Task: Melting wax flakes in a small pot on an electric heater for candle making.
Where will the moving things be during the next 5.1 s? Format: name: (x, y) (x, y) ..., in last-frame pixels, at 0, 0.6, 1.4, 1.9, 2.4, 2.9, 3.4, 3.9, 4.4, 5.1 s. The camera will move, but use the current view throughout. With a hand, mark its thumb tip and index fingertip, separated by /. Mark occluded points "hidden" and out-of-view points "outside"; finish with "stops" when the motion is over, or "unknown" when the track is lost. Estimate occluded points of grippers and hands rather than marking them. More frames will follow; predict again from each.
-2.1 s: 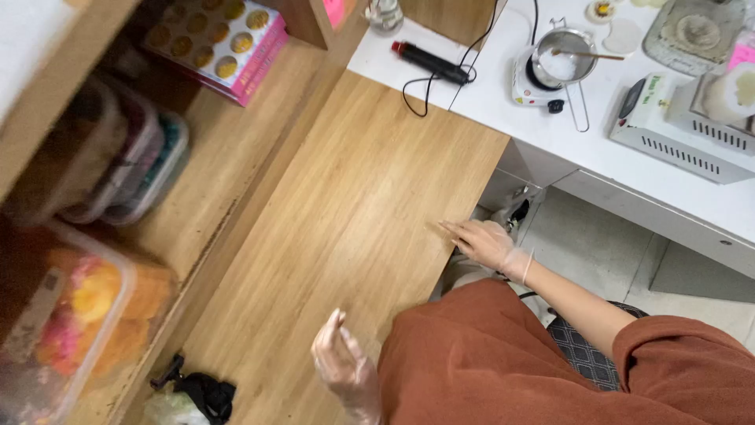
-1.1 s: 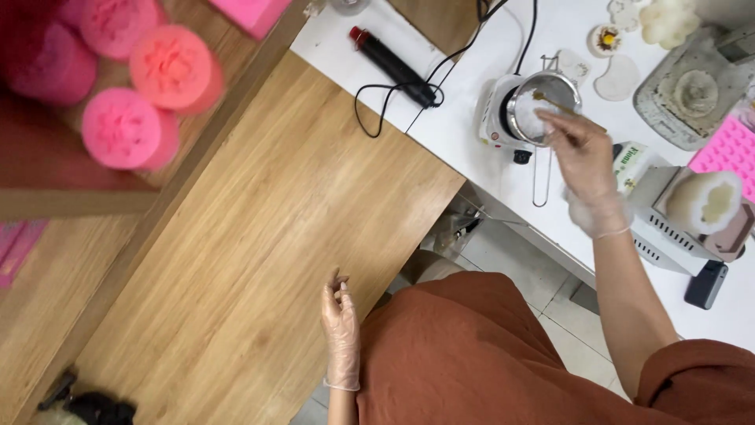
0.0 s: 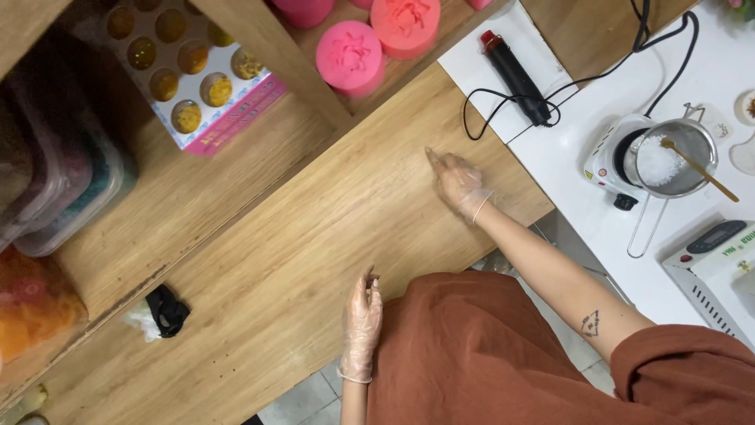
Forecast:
small steel melting pot with wire handle: (675, 159) (675, 159) (675, 159) (675, 159) (675, 159) (675, 159) (666, 192) stops
thin gold stirring spoon: (698, 169) (698, 169) (698, 169) (698, 169) (698, 169) outside outside outside outside outside
left hand: (375, 285)/(370, 265) (373, 283)/(370, 263) (376, 296)/(376, 278) (386, 303)/(392, 289) (440, 286)/(448, 277) (669, 243)/(648, 247) (645, 249)/(643, 250) (641, 242)/(637, 257) stops
right hand: (443, 176)/(428, 146) (435, 180)/(434, 153) (399, 200)/(397, 182) (676, 167)/(663, 162) outside outside outside outside/(751, 201) outside/(745, 204) (747, 208)/(736, 204)

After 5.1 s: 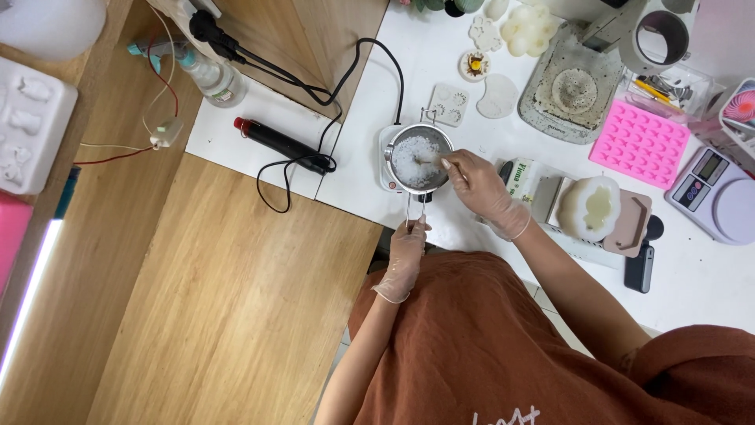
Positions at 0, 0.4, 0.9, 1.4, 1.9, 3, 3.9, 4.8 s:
right hand: (445, 166)/(443, 162) (444, 157)/(442, 155) (454, 154)/(452, 152) (451, 152)/(448, 153) (442, 158)/(439, 155) (448, 169)/(442, 163) (452, 170)/(444, 161) (454, 185)/(445, 177)

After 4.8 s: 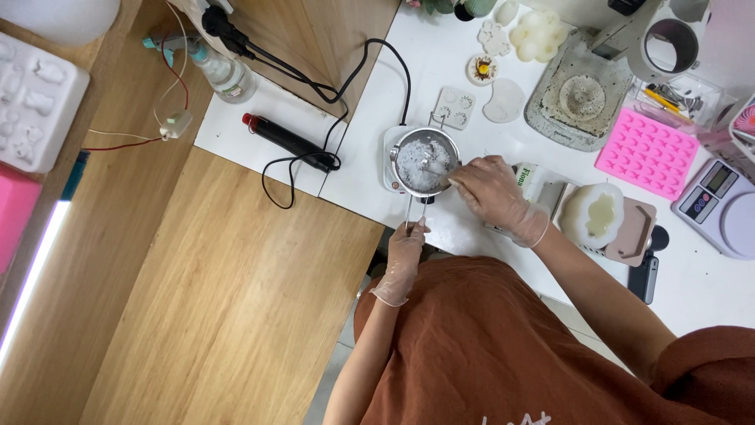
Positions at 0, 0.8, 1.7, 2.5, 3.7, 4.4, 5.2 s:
thin gold stirring spoon: (448, 177) (449, 182) (455, 166) (447, 183) (431, 169) (432, 164) (454, 167)
left hand: (423, 222)/(428, 233) (409, 222)/(389, 192) (408, 220)/(395, 192) stops
right hand: (458, 189)/(449, 180) (454, 196)/(446, 187) (458, 177)/(461, 173) (451, 188)/(450, 189) (432, 169)/(425, 161) (434, 167)/(428, 157) (451, 174)/(452, 172)

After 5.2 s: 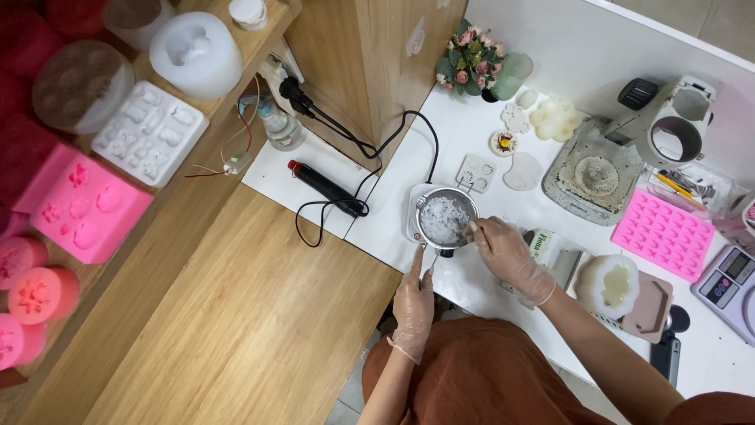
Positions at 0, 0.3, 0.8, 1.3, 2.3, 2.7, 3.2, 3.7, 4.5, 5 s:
thin gold stirring spoon: (473, 227) (452, 224) (449, 238) (463, 215) (441, 238) (451, 234) (474, 228) (452, 240) (469, 235) (470, 246)
right hand: (470, 232)/(471, 231) (456, 232)/(449, 222) (450, 242)/(444, 234) (467, 222)/(463, 217) (450, 252)/(445, 243) (465, 248)/(451, 236) (481, 239)/(474, 228) (460, 250)/(455, 244) (471, 242)/(468, 232) (476, 250)/(473, 244)

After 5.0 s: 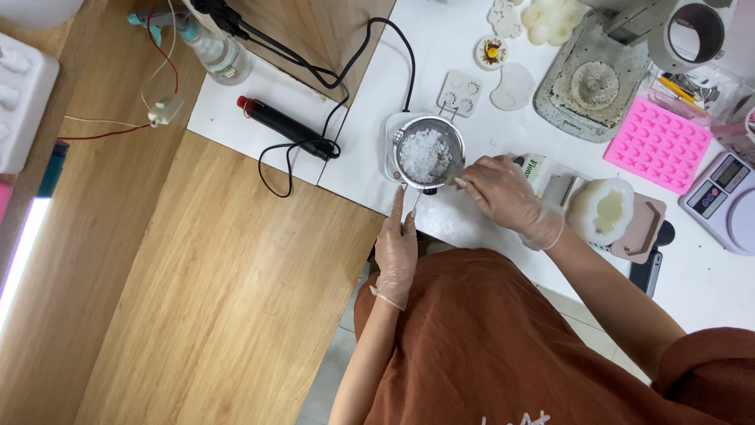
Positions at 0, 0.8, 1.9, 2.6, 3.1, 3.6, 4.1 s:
thin gold stirring spoon: (454, 181) (439, 168) (433, 169) (458, 153) (453, 145) (449, 142) (448, 139)
right hand: (461, 185)/(457, 178) (445, 176)/(442, 170) (439, 178)/(432, 167) (461, 160)/(462, 155) (454, 152)/(454, 147) stops

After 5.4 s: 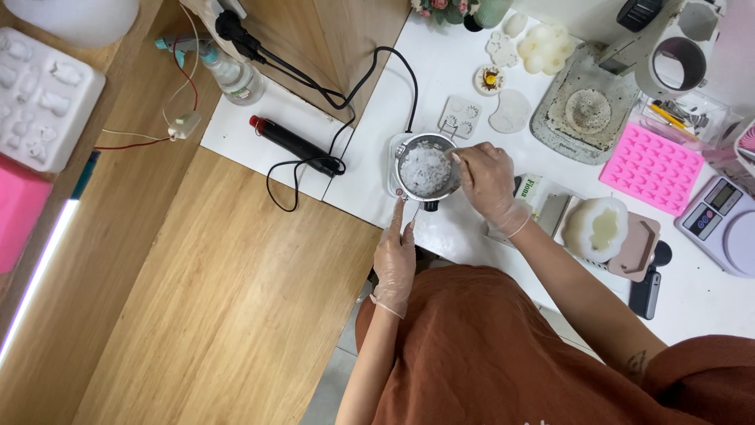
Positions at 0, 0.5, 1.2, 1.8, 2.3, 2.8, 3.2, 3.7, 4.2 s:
thin gold stirring spoon: (454, 156) (451, 160) (459, 166) (440, 178) (432, 165) (435, 154) (453, 145) (436, 177) (455, 172)
right hand: (451, 158)/(450, 158) (454, 165)/(452, 162) (455, 168)/(455, 178) (442, 175)/(441, 176) (435, 161)/(435, 160) (437, 156)/(437, 150) (454, 149)/(453, 143) (442, 174)/(444, 170) (458, 176)/(458, 175)

